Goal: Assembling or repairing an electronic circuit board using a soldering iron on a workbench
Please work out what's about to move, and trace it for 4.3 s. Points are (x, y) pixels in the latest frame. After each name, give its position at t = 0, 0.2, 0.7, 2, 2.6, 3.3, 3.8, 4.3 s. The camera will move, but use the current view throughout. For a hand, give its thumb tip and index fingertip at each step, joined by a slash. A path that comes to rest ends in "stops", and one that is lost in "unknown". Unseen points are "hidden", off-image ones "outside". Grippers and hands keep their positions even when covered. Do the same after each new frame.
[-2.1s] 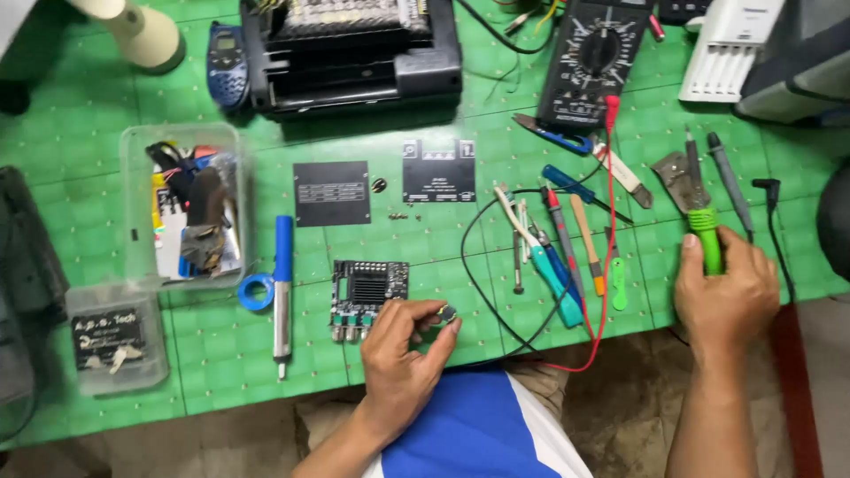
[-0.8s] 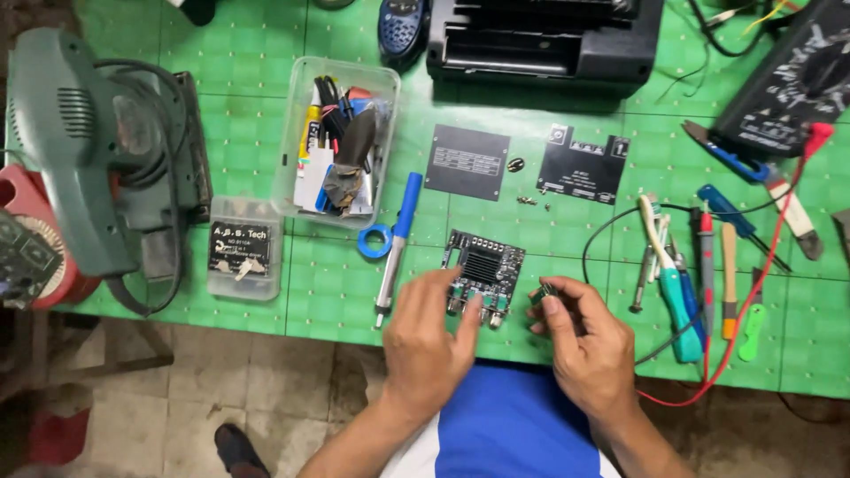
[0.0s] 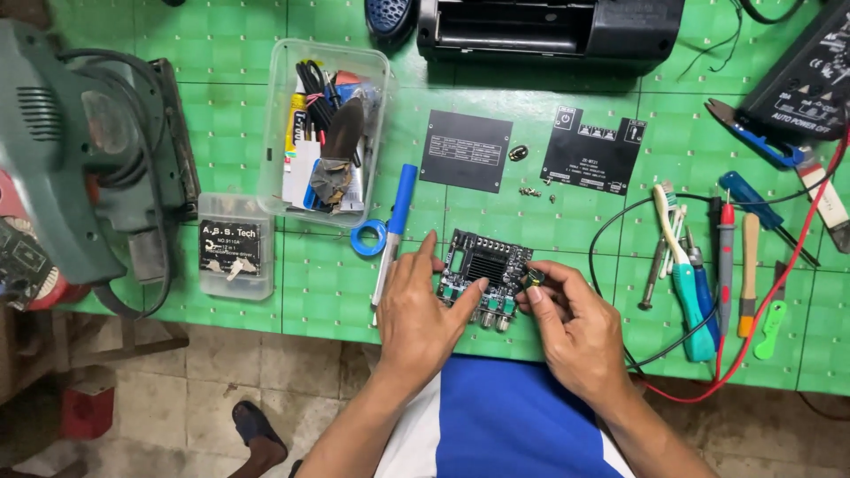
black amplifier circuit board with knobs: (483, 276) (486, 275) (497, 272) (500, 266) (502, 279) (500, 301) (502, 269) (501, 270)
small green potentiometer: (531, 280) (533, 279) (533, 284) (539, 279) (539, 280) (531, 282) (496, 303) (482, 307)
left hand: (480, 279)/(431, 232) (483, 281)/(446, 242) (485, 281)/(461, 233) (489, 291)/(473, 233) (453, 284)/(462, 243) (469, 315)/(481, 250) (483, 303)/(459, 242) (484, 314)/(471, 256)
right hand: (533, 292)/(531, 265) (534, 291)/(533, 264) (532, 297)/(543, 270) (541, 294)/(550, 269) (542, 289)/(548, 266) (539, 291)/(544, 268) (498, 312)/(510, 293) (482, 315)/(495, 302)

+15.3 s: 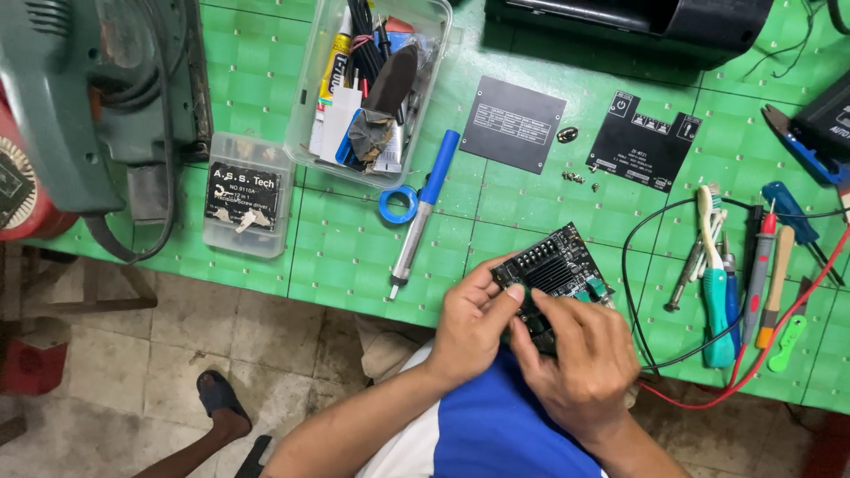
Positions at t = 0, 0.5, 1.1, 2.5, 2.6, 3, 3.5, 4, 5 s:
black amplifier circuit board with knobs: (551, 272) (553, 260) (553, 255) (576, 280) (580, 277) (583, 270) (564, 299) (559, 297) (553, 312)
left hand: (520, 288)/(525, 254) (517, 266)/(524, 247) (518, 269)/(522, 242) (547, 290)/(576, 251) (553, 285)/(580, 256) (572, 272)/(583, 242) (562, 284)/(564, 248) (557, 278)/(552, 256) (556, 292)/(555, 276)
right hand: (518, 312)/(540, 293) (533, 315)/(541, 300) (532, 311)/(541, 286) (606, 305)/(588, 268) (609, 302)/(592, 266) (618, 278)/(593, 253) (617, 284)/(583, 271) (617, 280)/(582, 276) (609, 266)/(573, 276)

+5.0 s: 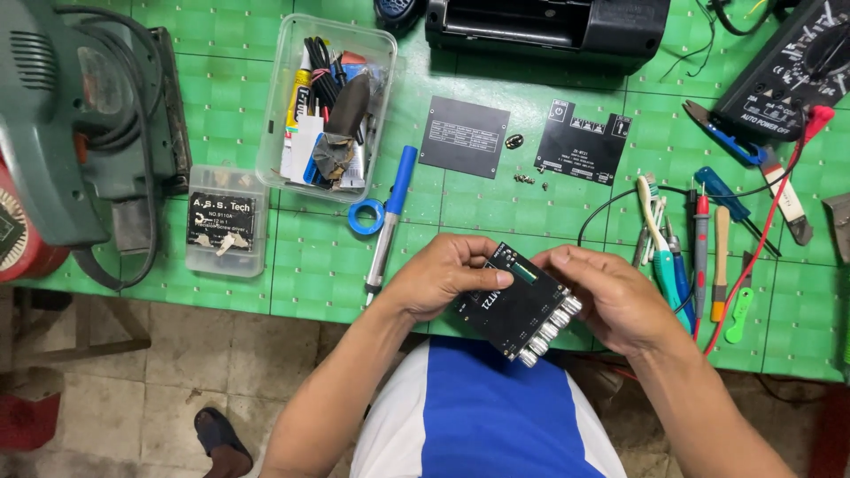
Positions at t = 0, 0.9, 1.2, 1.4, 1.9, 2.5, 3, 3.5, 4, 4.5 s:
black amplifier circuit board with knobs: (514, 301) (515, 308) (515, 306) (516, 306) (518, 308) (524, 310) (530, 259) (514, 264) (528, 266) (535, 259)
left hand: (512, 282)/(512, 268) (520, 291)/(522, 271) (519, 291)/(521, 273) (520, 288)/(520, 272) (523, 289)/(518, 276) (527, 296)/(528, 278) (536, 263)/(487, 194) (519, 297)/(496, 185) (536, 284)/(505, 188) (557, 280)/(508, 179)
right hand: (559, 254)/(531, 268) (545, 289)/(534, 270) (544, 292)/(540, 273) (538, 287)/(533, 269) (535, 287)/(531, 269) (544, 298)/(544, 277) (550, 274)/(567, 250) (514, 293)/(533, 274) (548, 283)/(547, 258) (577, 269)/(577, 250)

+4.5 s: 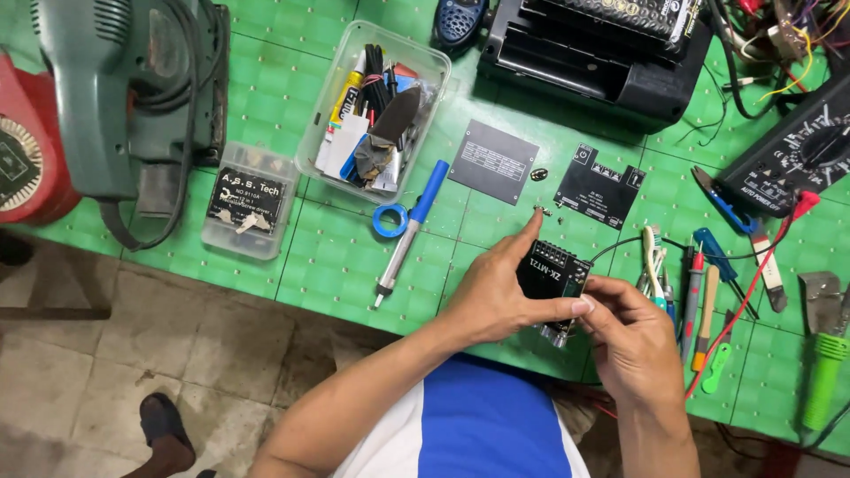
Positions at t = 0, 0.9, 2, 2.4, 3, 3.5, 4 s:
left hand: (582, 306)/(539, 207) (583, 305)/(532, 214) (586, 309)/(526, 227) (586, 313)/(528, 228) (584, 309)/(526, 222) (563, 307)/(533, 248) (563, 302)/(571, 285)

